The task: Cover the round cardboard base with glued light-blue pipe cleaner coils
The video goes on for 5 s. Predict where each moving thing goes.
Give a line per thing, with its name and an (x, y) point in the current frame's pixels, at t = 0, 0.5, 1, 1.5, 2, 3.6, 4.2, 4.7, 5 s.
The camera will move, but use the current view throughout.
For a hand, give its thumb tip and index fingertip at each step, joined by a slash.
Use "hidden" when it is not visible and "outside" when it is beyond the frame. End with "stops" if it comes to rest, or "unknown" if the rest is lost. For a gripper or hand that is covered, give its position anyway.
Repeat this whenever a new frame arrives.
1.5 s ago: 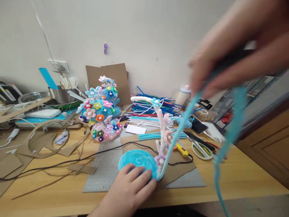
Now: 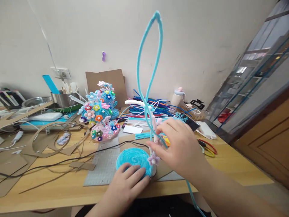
round cardboard base with blue coil and flowered white stem: (135, 162) (135, 163) (136, 162) (135, 162) (133, 160) (132, 156) (129, 159) stops
long light-blue pipe cleaner strand: (153, 124) (192, 116) (190, 159) (202, 114) (137, 87) (196, 168) (188, 165) (191, 166) (192, 167)
left hand: (142, 180)/(150, 177) (142, 181)/(150, 178) (143, 180)/(150, 177) (143, 181)/(149, 178) (142, 182)/(148, 179) (130, 179)/(140, 178) (130, 181)/(137, 180) (129, 181)/(136, 181) (129, 183)/(135, 183)
right hand: (151, 140)/(158, 136) (201, 128)/(192, 130) (197, 186)/(178, 157) (184, 115)/(179, 121) (133, 93)/(133, 95) (201, 165)/(193, 154) (149, 164)/(146, 165) (152, 170)/(142, 173) (153, 174)/(142, 177)

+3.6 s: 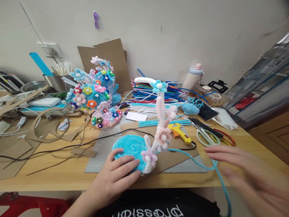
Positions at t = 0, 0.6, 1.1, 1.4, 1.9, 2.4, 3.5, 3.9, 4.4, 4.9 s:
round cardboard base with blue coil and flowered white stem: (131, 151) (128, 153) (128, 154) (127, 154) (127, 154) (128, 154) (156, 139) (154, 141) (155, 144) (157, 144)
long light-blue pipe cleaner strand: (212, 167) (202, 165) (206, 167) (207, 167) (207, 166) (209, 167) (165, 178) (156, 178) (195, 193) (195, 193)
yellow hot glue gun: (179, 132) (179, 132) (179, 132) (179, 132) (179, 132) (179, 132) (179, 132) (179, 132) (179, 132) (183, 125)
left hand: (129, 175)/(141, 174) (129, 177)/(137, 175) (128, 177)/(136, 176) (128, 177)/(136, 177) (126, 176)/(135, 176) (127, 177)/(136, 176) (132, 148)/(134, 141) (137, 146)/(136, 138) (138, 148)/(136, 140) (129, 159)/(132, 149)
right hand: (223, 168)/(214, 154) (152, 159)/(149, 160) (155, 165)/(144, 169) (157, 171)/(143, 172) (157, 170)/(145, 170) (156, 174)/(144, 177) (158, 158)/(155, 144) (151, 156)/(148, 149) (186, 145)/(182, 153) (181, 131)/(181, 128)

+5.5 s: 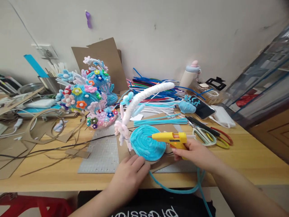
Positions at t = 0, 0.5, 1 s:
long light-blue pipe cleaner strand: (183, 192) (183, 184) (182, 166)
yellow hot glue gun: (173, 139) (168, 134) (157, 135)
left hand: (147, 168)/(151, 165) (152, 160)/(157, 158) (164, 160)/(170, 147)
right hand: (171, 148)/(171, 150) (162, 142)/(166, 147) (152, 143)/(150, 145)

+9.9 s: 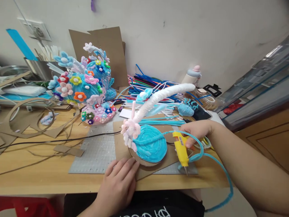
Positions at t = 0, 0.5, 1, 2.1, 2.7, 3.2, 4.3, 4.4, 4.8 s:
long light-blue pipe cleaner strand: (199, 143) (199, 143) (199, 143) (195, 172) (201, 173) (208, 171) stops
yellow hot glue gun: (181, 148) (176, 139) (176, 129) (175, 136) stops
left hand: (133, 174)/(141, 163) (134, 173)/(141, 163) (133, 173)/(141, 164) (134, 174)/(141, 165) (130, 143)/(131, 139) (134, 143)/(133, 140) (135, 144)/(134, 138) (135, 143)/(134, 138) (134, 146)/(135, 140)
right hand: (189, 149)/(184, 149) (179, 141)/(180, 143) (177, 135)/(174, 135) (146, 167)/(138, 146) (144, 164)/(136, 155) (143, 170)/(135, 158) (143, 174)/(135, 163) stops

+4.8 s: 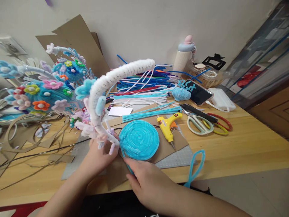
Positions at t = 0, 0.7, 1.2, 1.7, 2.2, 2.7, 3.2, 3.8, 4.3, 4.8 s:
left hand: (118, 146)/(120, 140) (111, 150)/(111, 139) (109, 161)/(110, 169) (113, 172)/(110, 171) (106, 157)/(106, 164) (97, 153)/(90, 172) (114, 155)/(114, 150) (116, 156)/(119, 158) (100, 147)/(100, 149) (98, 146)/(105, 148)

